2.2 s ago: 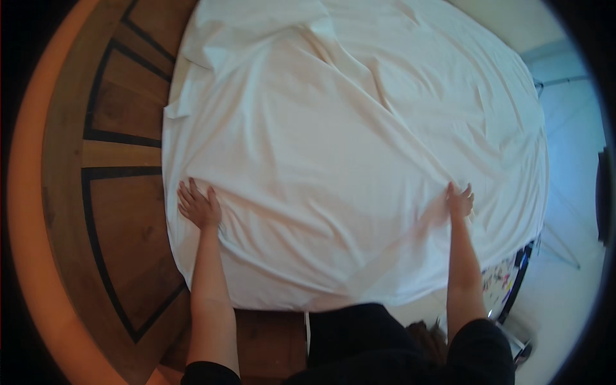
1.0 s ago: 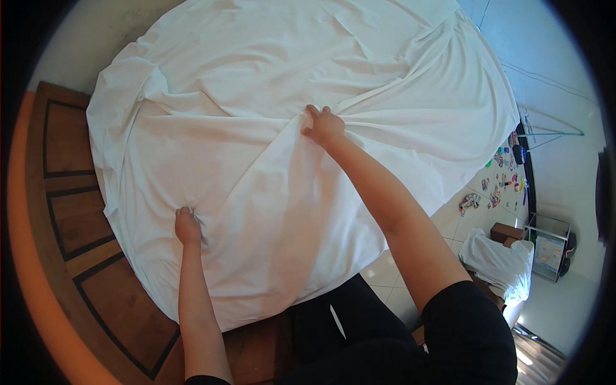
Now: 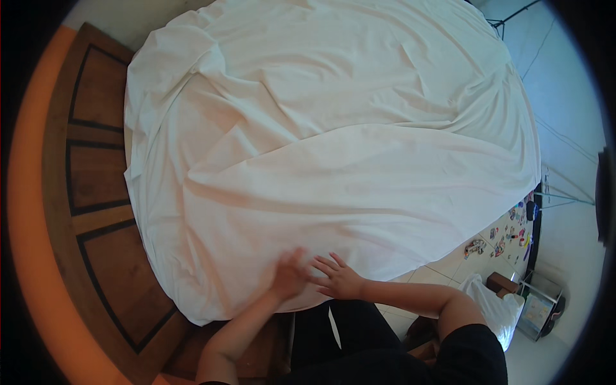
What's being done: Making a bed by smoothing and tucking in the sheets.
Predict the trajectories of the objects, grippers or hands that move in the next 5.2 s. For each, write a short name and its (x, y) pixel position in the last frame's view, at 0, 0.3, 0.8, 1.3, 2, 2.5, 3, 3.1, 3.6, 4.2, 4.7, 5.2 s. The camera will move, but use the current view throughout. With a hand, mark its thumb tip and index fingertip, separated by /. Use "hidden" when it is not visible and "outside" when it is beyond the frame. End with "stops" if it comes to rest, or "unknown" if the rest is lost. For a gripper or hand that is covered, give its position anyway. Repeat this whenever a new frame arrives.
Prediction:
white bed sheet: (318, 144) (295, 159) (303, 192) (361, 172) (393, 154) (317, 142) (270, 136) (268, 128) (243, 119) (231, 122) (219, 122) (214, 124)
left hand: (301, 269)/(296, 249) (246, 254)/(231, 239) (304, 270)/(290, 253) (294, 290)/(294, 293) (309, 288)/(304, 296) (291, 270)/(281, 260) (183, 214)/(179, 212) (185, 200)/(180, 198) (185, 169)/(179, 169) (132, 166)/(134, 166) (198, 172)/(183, 170) (214, 177)/(198, 175)
right hand: (321, 284)/(310, 270) (413, 206)/(421, 188) (327, 292)/(324, 273) (441, 244)/(442, 242) (426, 243)/(427, 242) (399, 241)/(410, 207) (349, 142)/(355, 128) (335, 127)/(339, 110) (291, 92)/(290, 78) (275, 18)/(279, 18) (208, 82)/(202, 68) (159, 111)/(154, 111)

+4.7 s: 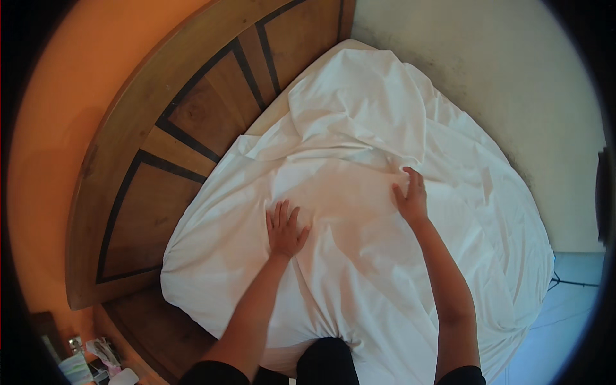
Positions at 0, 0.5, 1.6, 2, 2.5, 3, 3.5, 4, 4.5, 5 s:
white bed sheet: (361, 207) (350, 192) (358, 181) (377, 167) (380, 157) (381, 172) (369, 149) (374, 165) (367, 123) (370, 142)
left hand: (309, 224)/(299, 205) (310, 234)/(300, 214) (302, 234)/(291, 215) (324, 148)/(307, 131) (325, 131)/(305, 118) unknown
right hand: (397, 184)/(407, 168) (331, 127)/(326, 117) (405, 133)/(418, 120) (409, 135)/(420, 122) (413, 139)/(424, 126) (416, 137)/(426, 125) (393, 68)/(402, 58) (362, 105)/(360, 93) (369, 32)/(372, 23) (366, 58)/(361, 46)

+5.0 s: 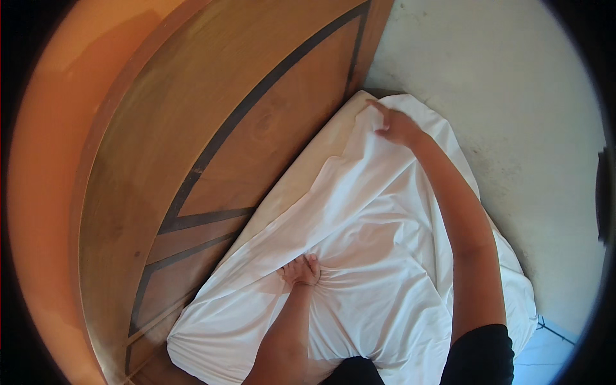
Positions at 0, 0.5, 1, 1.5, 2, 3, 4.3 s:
white bed sheet: (366, 250) (349, 243) (348, 246) (372, 256) (416, 273) (417, 247) (399, 250)
left hand: (313, 256)/(295, 246) (313, 255)/(292, 237) (313, 253)/(293, 235) (309, 251)/(288, 232) (375, 253)/(327, 213) unknown
right hand: (379, 132)/(374, 107) (344, 96)/(356, 81) (344, 104)/(358, 89) (410, 236)/(426, 215) (419, 250)/(434, 234) (449, 148)/(458, 135) (404, 132)/(410, 128)

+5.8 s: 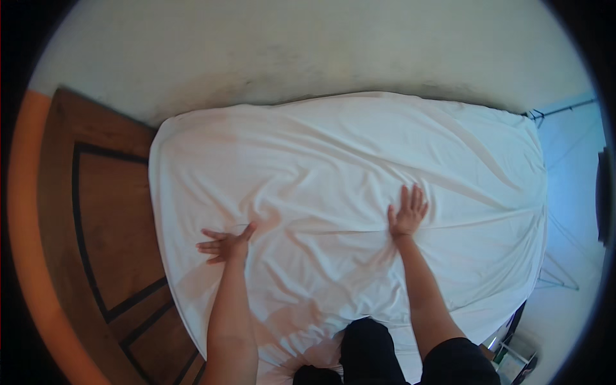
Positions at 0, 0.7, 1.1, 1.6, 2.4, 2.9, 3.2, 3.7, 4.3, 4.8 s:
white bed sheet: (346, 212) (435, 189) (417, 184) (406, 189) (413, 185) (402, 192) (398, 190) (379, 179) (437, 201) (446, 251)
left hand: (255, 227)/(201, 234) (363, 193)/(340, 180) unknown
right hand: (392, 206)/(406, 186) (384, 186)/(391, 163) (445, 122)/(453, 110) (451, 103)/(449, 103) (454, 111)/(456, 102) (497, 100)/(497, 102) (472, 105)/(479, 103) (422, 245)/(424, 229) (419, 279)/(425, 264) (418, 273)/(426, 257)

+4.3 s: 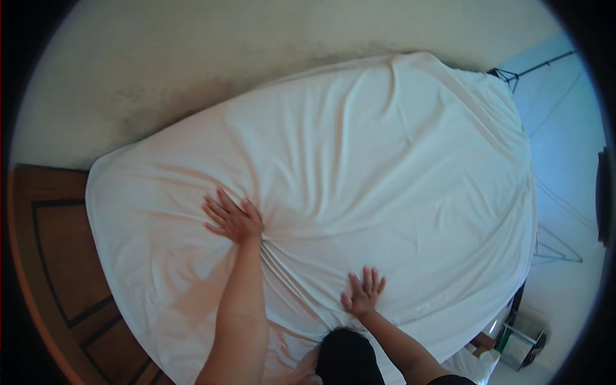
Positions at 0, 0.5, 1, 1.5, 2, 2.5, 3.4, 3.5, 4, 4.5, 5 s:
white bed sheet: (322, 202) (338, 239) (316, 267) (350, 310) stops
stick broom with green handle: hidden hidden hidden outside outside outside (422, 363) (484, 319) outside (485, 299) (425, 310)
left hand: (244, 200)/(217, 190) (242, 190)/(216, 183) (292, 315)/(275, 303) (311, 377)/(293, 373) outside outside outside outside outside outside outside
right hand: (345, 292)/(353, 274) (343, 284)/(350, 266) (346, 275)/(355, 257) (358, 345)/(361, 329) (357, 379)/(356, 368) outside (458, 341)/(465, 334) (474, 320)/(479, 314) outside/(391, 380) (460, 306)/(454, 310) (443, 313)/(448, 313)

